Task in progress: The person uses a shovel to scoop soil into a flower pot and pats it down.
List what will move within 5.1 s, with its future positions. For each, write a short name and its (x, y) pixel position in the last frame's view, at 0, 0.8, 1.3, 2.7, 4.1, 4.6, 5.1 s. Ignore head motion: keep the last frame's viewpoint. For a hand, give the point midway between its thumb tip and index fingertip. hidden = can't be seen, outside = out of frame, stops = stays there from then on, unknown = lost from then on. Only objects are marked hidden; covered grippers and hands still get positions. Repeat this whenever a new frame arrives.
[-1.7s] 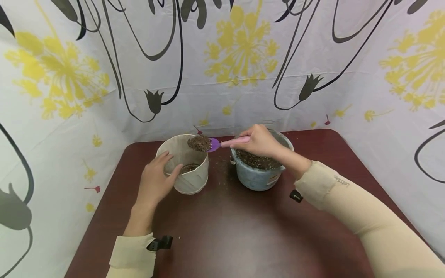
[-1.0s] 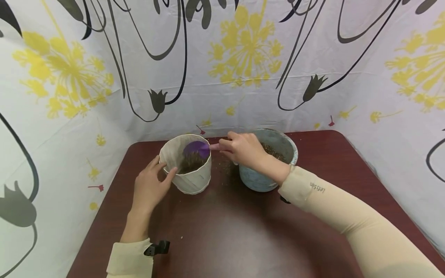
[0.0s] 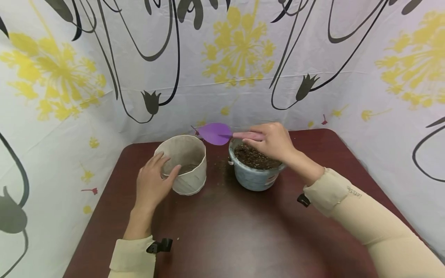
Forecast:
purple shovel with pink handle: (230, 135) (264, 138) (270, 148) (277, 145) (275, 156) (273, 156) (268, 158)
left hand: (178, 163) (215, 152) (245, 160) stops
right hand: (247, 136) (283, 139) (287, 148) (290, 137) (285, 153) (284, 152) (284, 157)

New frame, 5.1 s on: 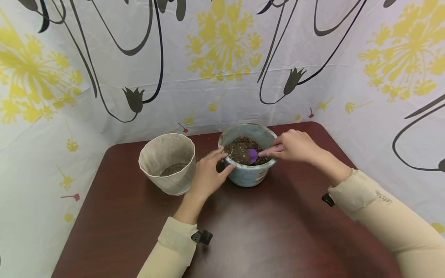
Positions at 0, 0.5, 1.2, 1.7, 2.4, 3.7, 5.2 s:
purple shovel with pink handle: (257, 154) (257, 155) (262, 149) (264, 148) (265, 148) (266, 140) (243, 140)
left hand: (236, 160) (235, 160) (235, 159) (235, 159) (235, 159) (227, 154) (181, 158)
right hand: (274, 153) (274, 155) (282, 154) (284, 152) (285, 152) (286, 144) (265, 143)

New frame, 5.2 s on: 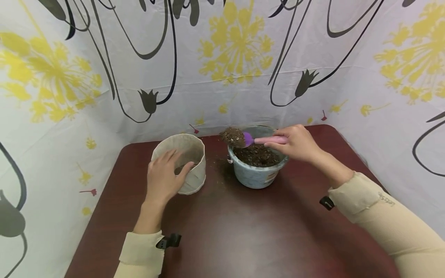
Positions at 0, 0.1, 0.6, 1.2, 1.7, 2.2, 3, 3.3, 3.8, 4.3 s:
purple shovel with pink handle: (252, 141) (250, 141) (235, 139) (214, 144) (204, 147) (202, 146) (210, 138) (220, 133) (241, 130) (257, 133)
left hand: (191, 158) (188, 159) (175, 162) (168, 170) (168, 171) (168, 170) (171, 168) (179, 164) (199, 159) (225, 157)
right hand: (274, 144) (271, 144) (255, 142) (234, 144) (224, 149) (220, 148) (230, 140) (241, 138) (259, 135) (276, 139)

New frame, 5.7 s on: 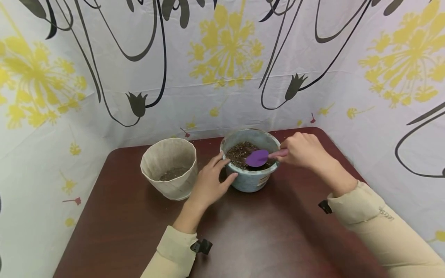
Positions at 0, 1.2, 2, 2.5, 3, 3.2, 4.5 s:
purple shovel with pink handle: (268, 156) (265, 148) (267, 152) (267, 158) (263, 158) (262, 157) (257, 159)
right hand: (282, 157) (275, 146) (279, 151) (279, 156) (272, 155) (272, 153) (274, 161)

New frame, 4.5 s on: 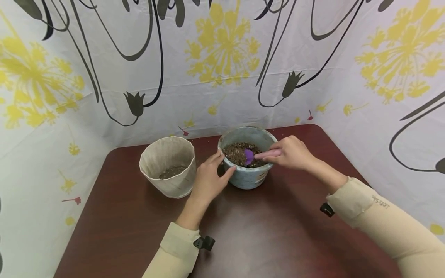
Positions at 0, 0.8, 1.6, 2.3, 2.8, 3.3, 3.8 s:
purple shovel with pink handle: (254, 157) (259, 152) (264, 149) (263, 142) (256, 140) (246, 140) (235, 140)
left hand: (233, 160) (233, 160) (233, 160) (225, 159) (211, 159) (198, 161) (181, 160)
right hand: (271, 158) (277, 154) (283, 153) (280, 145) (273, 142) (264, 143) (253, 142)

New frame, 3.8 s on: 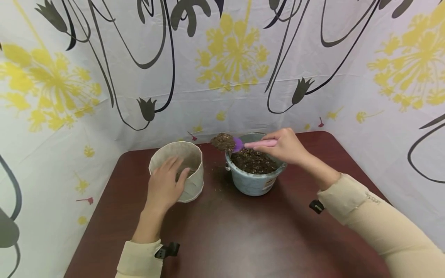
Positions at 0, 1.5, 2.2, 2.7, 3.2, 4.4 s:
purple shovel with pink handle: (243, 145) (203, 153) (200, 157) (199, 159) (202, 152) (248, 142)
left hand: (190, 164) (167, 179) (166, 179) (167, 179) (167, 178) (215, 165)
right hand: (260, 147) (219, 153) (218, 158) (221, 160) (223, 154) (267, 146)

